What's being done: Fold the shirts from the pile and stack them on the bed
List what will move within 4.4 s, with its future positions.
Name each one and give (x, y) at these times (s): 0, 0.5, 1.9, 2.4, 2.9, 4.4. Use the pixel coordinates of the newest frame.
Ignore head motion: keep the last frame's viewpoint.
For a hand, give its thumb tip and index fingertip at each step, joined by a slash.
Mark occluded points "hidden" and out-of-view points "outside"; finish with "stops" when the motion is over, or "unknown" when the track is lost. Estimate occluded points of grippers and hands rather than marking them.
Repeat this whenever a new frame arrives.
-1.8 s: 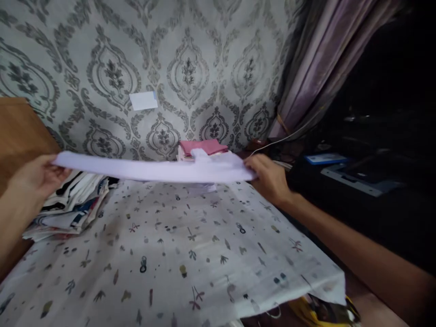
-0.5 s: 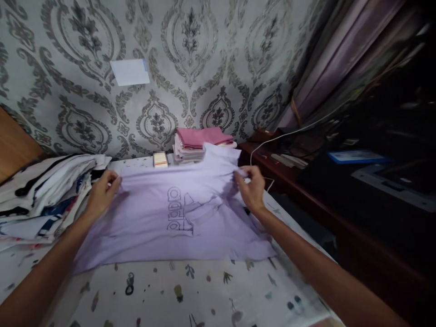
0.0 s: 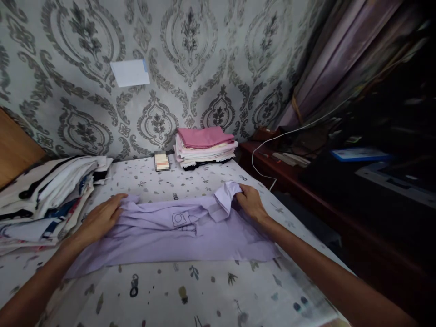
lavender Adidas T-shirt: (177, 232) (166, 209) (172, 251) (180, 247) (180, 245) (178, 241)
left hand: (122, 206)/(125, 202) (124, 182)/(128, 175) unknown
right hand: (237, 193)/(238, 197) (207, 170)/(208, 167) outside (259, 218)/(261, 218) (274, 222)/(273, 222) (188, 170)/(186, 167)

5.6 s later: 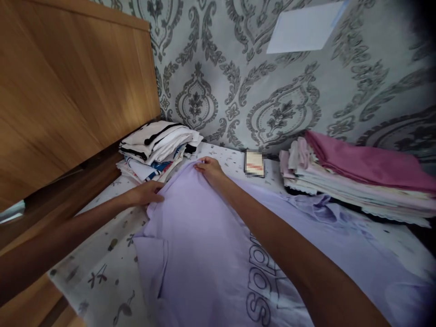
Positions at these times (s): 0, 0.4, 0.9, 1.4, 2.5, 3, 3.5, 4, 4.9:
lavender Adidas T-shirt: (238, 263) (237, 266) (245, 262) (243, 257) (264, 263) (251, 276) (249, 280) (255, 276) (251, 291)
left hand: (165, 202)/(167, 198) (161, 198)/(155, 198) (221, 199)/(227, 193) (195, 162)/(198, 161) (163, 197)/(164, 197) (153, 214)/(145, 215) (135, 222)/(140, 209) (183, 229)/(183, 206) (141, 288)/(167, 266)
right hand: (194, 164)/(198, 162) (203, 166)/(198, 157) (245, 184)/(238, 181) (264, 186)/(261, 186) (176, 247)/(177, 239) (134, 277)/(130, 278) outside outside outside

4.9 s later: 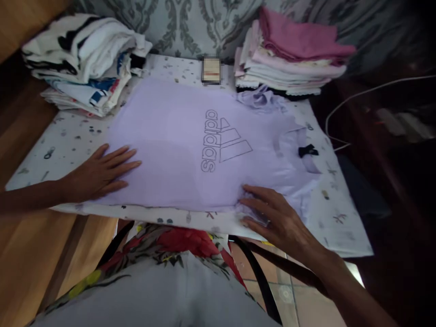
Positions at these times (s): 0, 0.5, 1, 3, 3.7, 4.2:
left hand: (128, 178)/(144, 161) (197, 203)/(215, 194) (238, 206)/(258, 195) (317, 216)/(326, 196) (244, 96)/(247, 84) (162, 87)/(166, 84)
right hand: (247, 216)/(240, 202) (278, 231)/(267, 233) (284, 259)/(272, 266) (295, 255)/(294, 269) (344, 137)/(337, 152) (265, 94)/(255, 94)

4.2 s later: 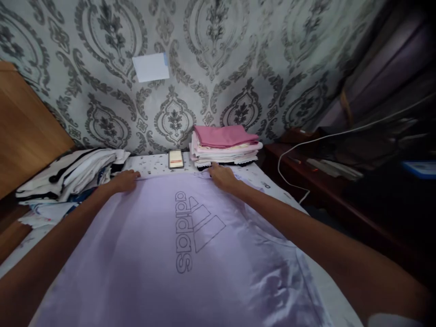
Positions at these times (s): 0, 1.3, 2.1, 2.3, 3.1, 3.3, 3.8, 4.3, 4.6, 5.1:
lavender Adidas T-shirt: (181, 236) (171, 258) (175, 258) (175, 262) (177, 269) (178, 267) (177, 239) (176, 265) (177, 254) (178, 252)
left hand: (134, 183)/(139, 178) (107, 217)/(112, 219) (221, 221)/(234, 205) (218, 223)/(236, 219) (212, 237)/(206, 243) (224, 234)/(222, 238) (249, 240)/(250, 242) (253, 249)/(253, 249) (225, 204)/(228, 206) (251, 226)/(248, 198)
right hand: (214, 174)/(208, 174) (241, 227)/(234, 223) (251, 186)/(249, 180) (253, 185)/(250, 181) (258, 248)/(246, 230) (253, 260)/(241, 257) (248, 191)/(249, 194) (256, 191)/(251, 181) (259, 178)/(257, 184) (258, 190)/(256, 190)

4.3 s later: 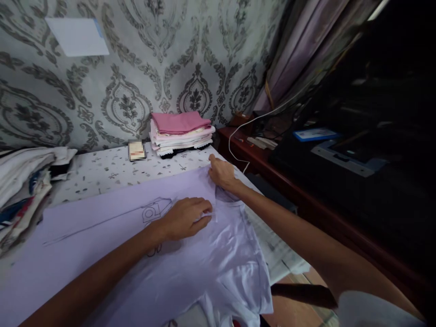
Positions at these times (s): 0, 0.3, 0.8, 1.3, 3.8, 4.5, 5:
lavender Adidas T-shirt: (146, 250) (147, 241) (151, 239) (157, 242) (129, 236) (132, 227) (130, 227)
left hand: (208, 213)/(209, 214) (185, 184)/(188, 185) (209, 198)/(206, 175) (193, 188)/(186, 176) unknown
right hand: (211, 168)/(207, 161) (213, 157)/(212, 162) (214, 168)/(213, 168) (190, 173)/(189, 168) (224, 210)/(226, 218) (238, 223)/(241, 223) (238, 217)/(240, 223)

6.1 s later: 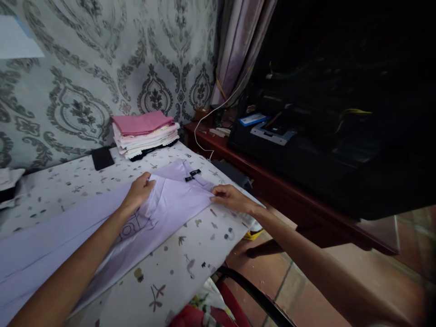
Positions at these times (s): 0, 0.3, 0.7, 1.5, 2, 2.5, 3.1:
left hand: (154, 182)/(148, 185) (153, 179)/(151, 182) (151, 180)/(150, 183) (155, 178)/(156, 179) (81, 253)/(74, 257) (5, 299)/outside (45, 282)/(60, 268)
right hand: (209, 199)/(215, 202) (208, 194)/(212, 200) (205, 191)/(205, 195) (210, 193)/(203, 192) (156, 187)/(159, 180) (154, 175)/(158, 178) (151, 188)/(142, 185)

